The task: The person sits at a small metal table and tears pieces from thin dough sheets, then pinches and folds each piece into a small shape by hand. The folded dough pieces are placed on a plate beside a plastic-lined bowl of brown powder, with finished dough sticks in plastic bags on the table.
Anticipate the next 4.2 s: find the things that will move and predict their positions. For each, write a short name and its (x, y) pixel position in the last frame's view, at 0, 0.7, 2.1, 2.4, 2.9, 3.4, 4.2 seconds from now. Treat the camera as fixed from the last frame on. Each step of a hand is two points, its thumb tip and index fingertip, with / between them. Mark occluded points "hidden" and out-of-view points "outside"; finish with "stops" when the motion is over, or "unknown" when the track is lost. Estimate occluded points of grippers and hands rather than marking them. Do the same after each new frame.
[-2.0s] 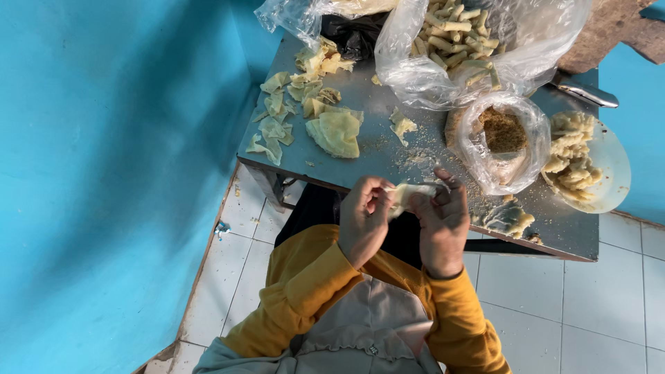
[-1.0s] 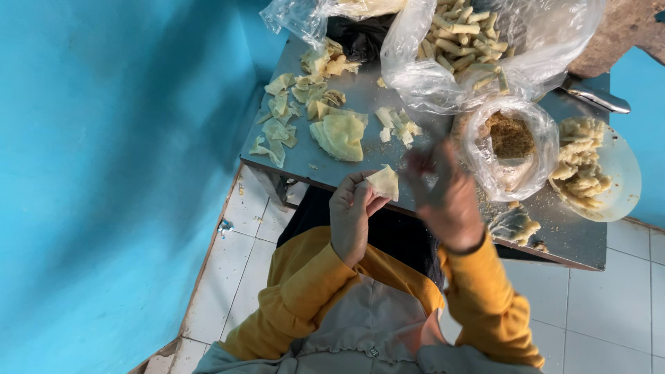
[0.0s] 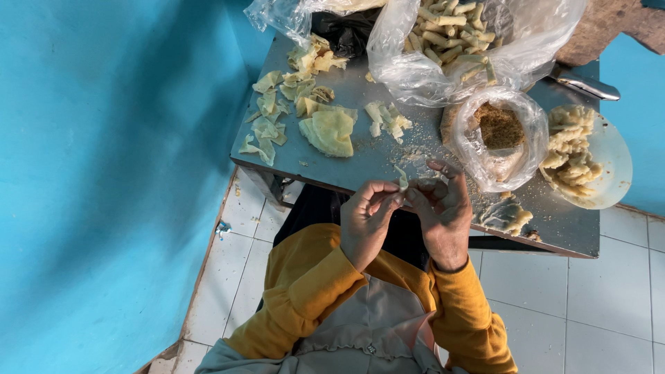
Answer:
thin pale dough wrapper: (401, 181) (405, 186) (406, 198) (412, 197) (422, 190) (412, 183) (412, 189)
left hand: (399, 197)/(398, 189) (408, 206)/(401, 192) (391, 202)/(388, 197) (398, 196)/(380, 183) (336, 130)/(337, 121) (399, 208)/(398, 197) (390, 210)/(398, 198)
right hand: (412, 196)/(429, 164) (416, 199)/(432, 169) (422, 202)/(447, 173) (436, 200)/(455, 170) (422, 180)/(432, 147) (442, 206)/(443, 173) (516, 244)/(504, 208)

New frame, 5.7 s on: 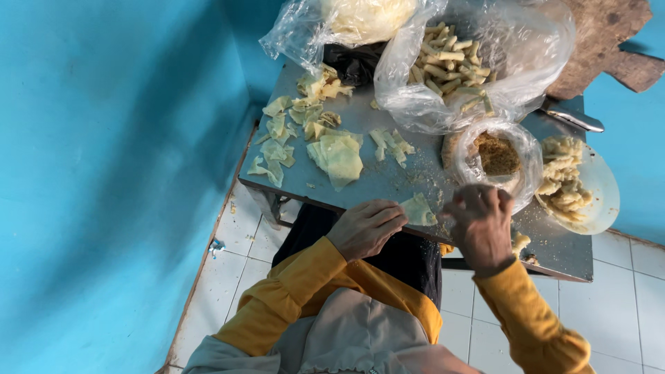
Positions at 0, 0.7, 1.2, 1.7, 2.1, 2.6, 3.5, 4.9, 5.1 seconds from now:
torn dough scrap: (380, 142) (411, 137) (421, 170) (401, 158) (408, 166) (401, 154) (380, 157) hidden hidden
left hand: (399, 230)/(404, 219) (403, 229)/(403, 213) (406, 169)/(410, 161) (392, 148)/(394, 147) (398, 156)/(402, 152) (397, 161)/(390, 142) (373, 140)/(374, 129) (400, 232)/(415, 216) (399, 231)/(416, 215)
right hand: (457, 211)/(443, 211) (429, 125)/(436, 100) (433, 153)/(439, 123) (413, 154)/(417, 121) (420, 156)/(423, 125) (409, 158)/(417, 119) (414, 127)/(414, 102) (441, 205)/(438, 182) (457, 181)/(448, 153)

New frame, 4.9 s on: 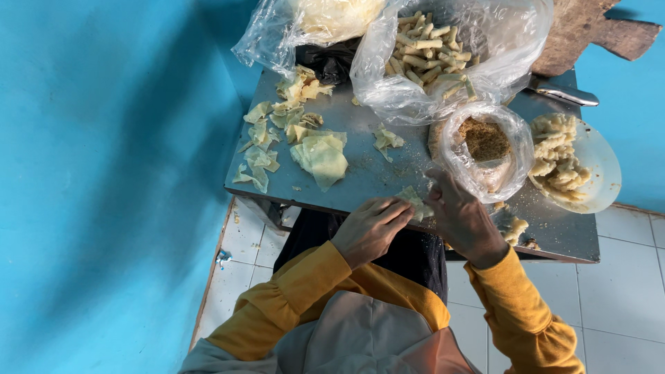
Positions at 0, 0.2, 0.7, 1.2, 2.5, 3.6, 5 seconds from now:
left hand: (397, 228)/(410, 210) (396, 226)/(411, 209) (398, 226)/(399, 204) (392, 226)/(396, 219) (380, 205)/(378, 200) (389, 217)/(404, 210) (394, 219)/(402, 205)
right hand: (436, 196)/(430, 173) (449, 170)/(435, 142) (413, 214)/(425, 167) (493, 163)/(506, 146) (429, 209)/(433, 184) (426, 227)/(418, 189) (416, 219)/(422, 185)

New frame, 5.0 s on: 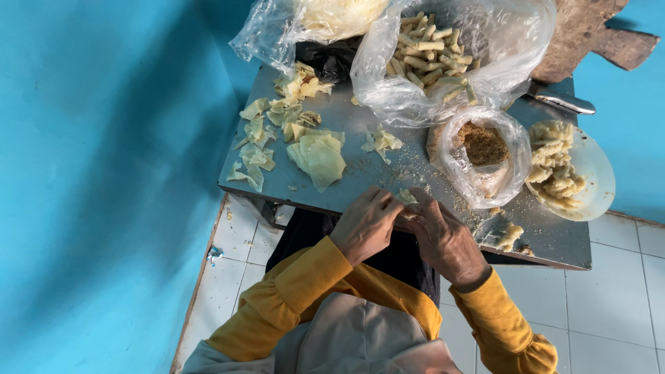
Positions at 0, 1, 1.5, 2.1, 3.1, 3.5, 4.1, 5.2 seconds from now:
thin triangular dough wrapper: hidden hidden hidden hidden (315, 151) (320, 156) (385, 200) (396, 205)
left hand: (389, 221)/(398, 207) (393, 204)/(396, 200) (394, 215)/(402, 203) (390, 202)/(401, 190) (359, 186)/(360, 157) (307, 166)/(306, 146) (340, 199)/(355, 170) (388, 231)/(387, 220)
right hand: (412, 222)/(419, 188) (414, 205)/(423, 163) (431, 214)/(445, 184) (419, 205)/(423, 172) (407, 202)/(414, 157) (327, 186)/(335, 141) (408, 208)/(401, 172) (491, 246)/(465, 224)

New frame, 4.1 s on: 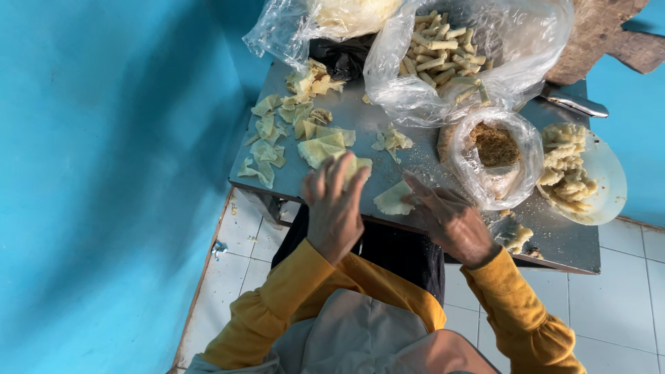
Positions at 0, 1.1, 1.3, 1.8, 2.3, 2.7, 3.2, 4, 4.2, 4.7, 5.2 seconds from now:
thin triangular dough wrapper: (394, 199) (404, 205) (404, 204) (406, 204) (407, 204) (407, 203) (404, 207) (402, 204) (405, 207) (408, 206) (411, 195)
left hand: (348, 197)/(364, 169) (395, 230)/(395, 220) (391, 228)/(396, 219) (397, 226)/(396, 219) (399, 215)/(399, 207) (402, 219)/(398, 211) (383, 207)/(378, 198) (384, 209)/(380, 202) (387, 206)/(381, 204) (393, 225)/(402, 212) (394, 213)/(404, 201)
right hand: (416, 207)/(411, 172) (498, 248)/(473, 225) (451, 218)/(416, 191) (445, 205)/(419, 180) (417, 212)/(413, 189) (439, 216)/(433, 196) (475, 145)/(487, 124) (420, 220)/(409, 203) (434, 222)/(436, 205) (431, 220)/(423, 190) (413, 209)/(416, 175)

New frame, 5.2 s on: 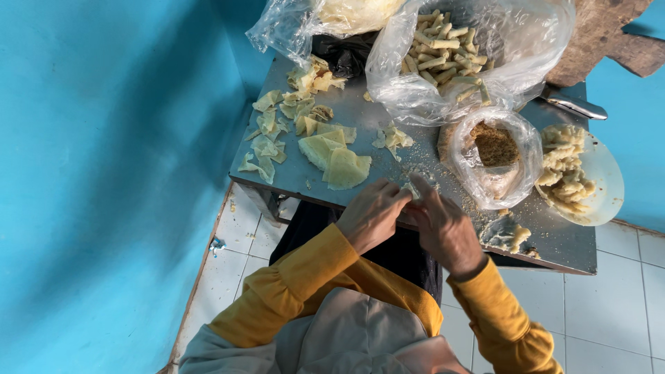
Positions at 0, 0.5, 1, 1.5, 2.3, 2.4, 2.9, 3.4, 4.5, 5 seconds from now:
thin triangular dough wrapper: (410, 193) (410, 193) (410, 190) (407, 197) (477, 35) (477, 35) hidden hidden hidden hidden
yellowish wedge-shaped dough wrapper: (347, 168) (347, 168) (347, 168) (347, 168) (352, 168) (352, 169) (419, 199) (420, 203) stops
left hand: (393, 211)/(403, 199) (396, 211)/(401, 203) (391, 209)/(390, 204) (394, 218)/(393, 204) (342, 164)/(348, 155) (339, 169)/(350, 154) (396, 230)/(399, 212) (406, 223)/(406, 196) (404, 228)/(405, 211) (404, 227)/(407, 212)
right hand: (412, 208)/(416, 173) (414, 210)/(423, 177) (418, 204)/(426, 175) (417, 204)/(416, 175) (431, 132)/(444, 94) (378, 164)/(379, 125) (441, 213)/(461, 170) (433, 225)/(443, 190) (524, 274)/(509, 236) (453, 220)/(430, 193)

